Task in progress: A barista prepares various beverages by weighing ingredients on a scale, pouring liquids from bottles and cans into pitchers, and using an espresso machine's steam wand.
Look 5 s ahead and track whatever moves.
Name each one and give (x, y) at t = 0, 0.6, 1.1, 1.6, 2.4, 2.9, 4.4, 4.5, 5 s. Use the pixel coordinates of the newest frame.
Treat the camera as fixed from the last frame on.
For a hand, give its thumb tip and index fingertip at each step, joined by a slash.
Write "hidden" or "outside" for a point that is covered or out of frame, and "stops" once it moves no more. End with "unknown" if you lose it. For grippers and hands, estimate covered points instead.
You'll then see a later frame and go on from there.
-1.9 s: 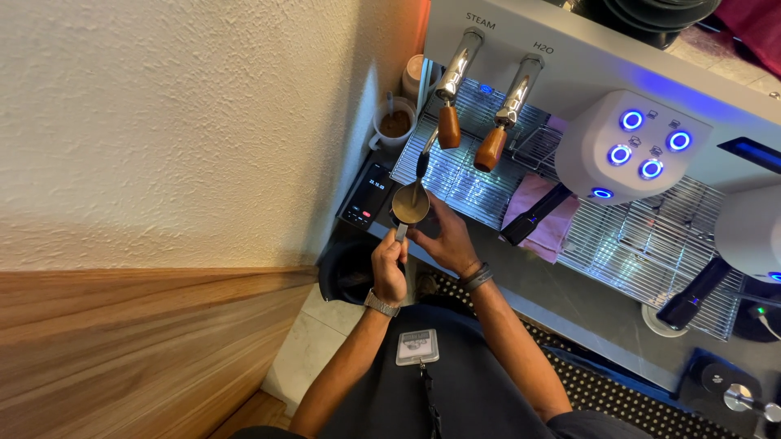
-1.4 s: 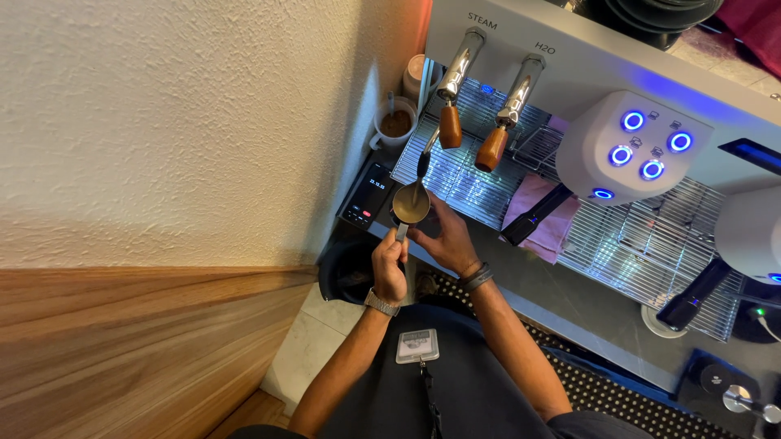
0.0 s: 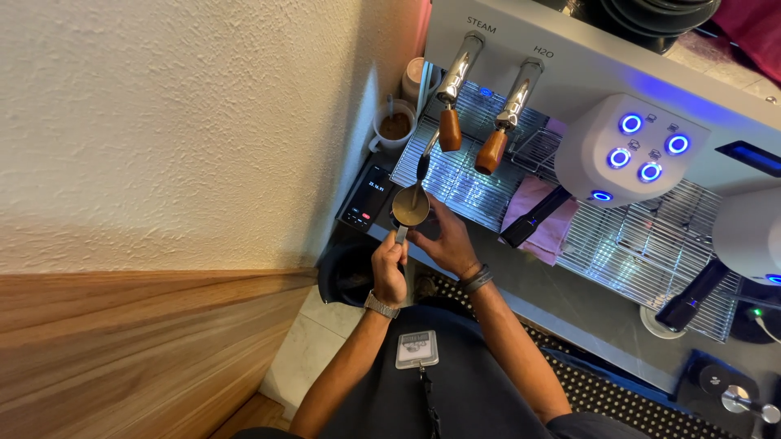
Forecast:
small steel milk pitcher: (410, 207) (411, 208) (411, 208) (411, 207) (409, 207) (406, 207) (406, 223) (399, 235) (361, 280)
pink cloth: (538, 219) (538, 219) (538, 219) (538, 219) (538, 219) (538, 219) (422, 205) (410, 212) (449, 229)
left hand: (399, 245)/(401, 260) (399, 245)/(401, 260) (399, 246)/(401, 260) (399, 244)/(401, 260) (399, 242)/(400, 260) (396, 243)/(399, 262) (397, 252)/(395, 269) (392, 261)/(389, 278) (348, 312)/(348, 328)
right hand: (405, 232)/(422, 190) (405, 233)/(422, 189) (405, 233)/(422, 189) (405, 230)/(421, 188) (403, 232)/(420, 187) (463, 110)/(427, 133) (433, 204)/(427, 202) (407, 198)/(417, 196) (443, 229)/(447, 247)

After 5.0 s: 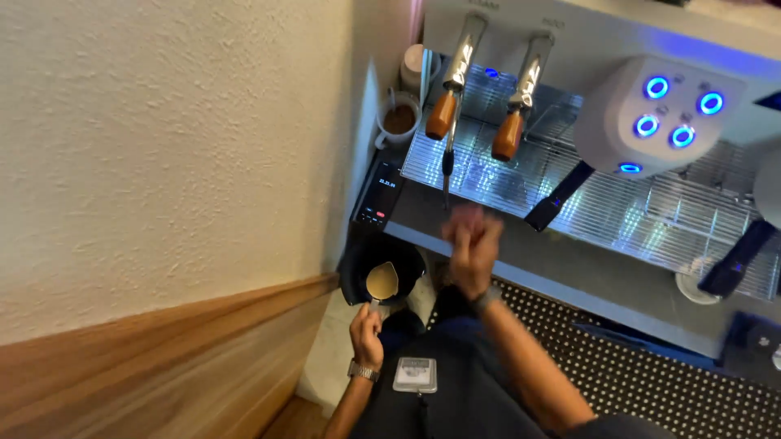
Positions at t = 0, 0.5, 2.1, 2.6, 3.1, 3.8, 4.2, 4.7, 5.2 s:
small steel milk pitcher: (382, 282) (408, 279) outside outside outside outside outside outside outside
pink cloth: (467, 223) (465, 137) hidden hidden hidden hidden hidden hidden hidden
left hand: (373, 316)/(375, 332) (398, 308)/(394, 323) outside outside outside outside outside outside outside
right hand: (460, 223)/(467, 241) (465, 143)/(463, 132) outside outside outside outside outside outside outside

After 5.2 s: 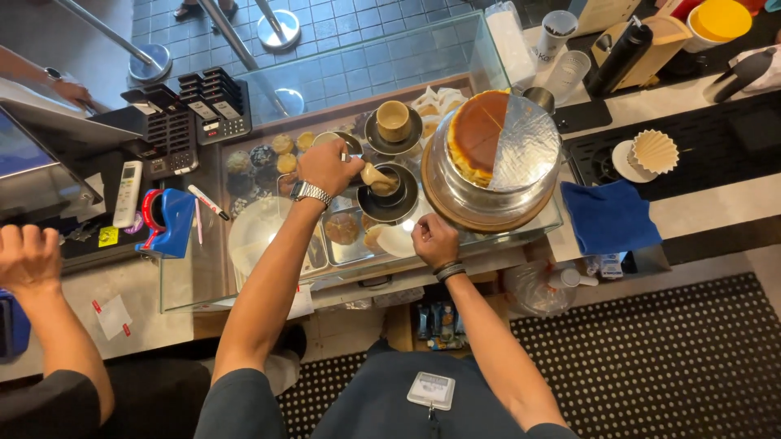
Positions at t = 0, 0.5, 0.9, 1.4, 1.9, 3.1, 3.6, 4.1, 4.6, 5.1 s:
small steel milk pitcher: (369, 174) (365, 175) (365, 170) (355, 148) (359, 135) hidden outside outside outside outside
left hand: (358, 161)/(342, 165) (365, 162)/(351, 162) (370, 164)/(359, 160) (381, 170)/(377, 163) (385, 172)/(384, 164) outside outside outside outside outside
right hand: (418, 223)/(420, 227) (414, 228)/(418, 231) (413, 230)/(417, 233) (414, 230)/(418, 231) (414, 229)/(418, 230) outside outside outside outside outside

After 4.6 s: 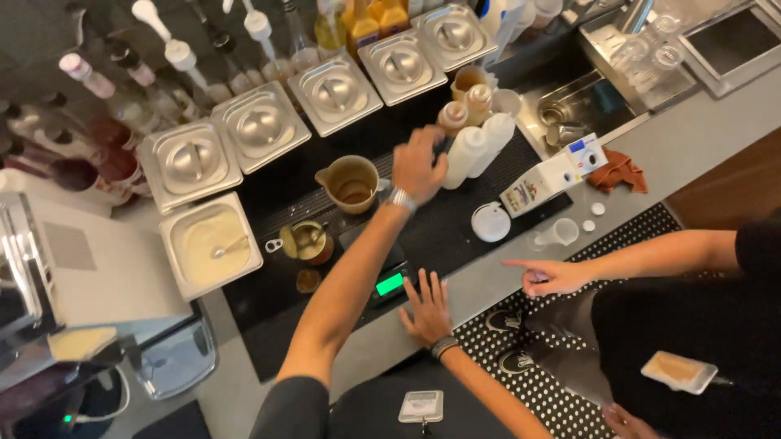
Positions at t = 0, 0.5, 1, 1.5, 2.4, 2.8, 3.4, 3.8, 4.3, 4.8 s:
squeeze bottle of cream-colored sauce: (463, 156) (474, 149) (458, 237) (418, 213) (415, 207) (415, 205) (439, 215) (447, 190) (463, 157) (459, 159)
left hand: (443, 158)/(440, 137) (479, 168)/(494, 116) (397, 288)/(393, 243) (353, 327)/(340, 301) (350, 323)/(341, 299) (350, 321)/(340, 299) (351, 322)/(342, 300) (351, 321)/(342, 299) (353, 320)/(343, 298) (362, 315)/(347, 295)
right hand: (403, 308)/(404, 279) (412, 303)/(418, 276) (483, 238)/(462, 223) (399, 228)/(434, 192) (398, 218)/(432, 196) (410, 207)/(436, 184) (469, 202)/(459, 195) (455, 184)/(435, 183) (462, 177)/(447, 179) (401, 273)/(409, 274)

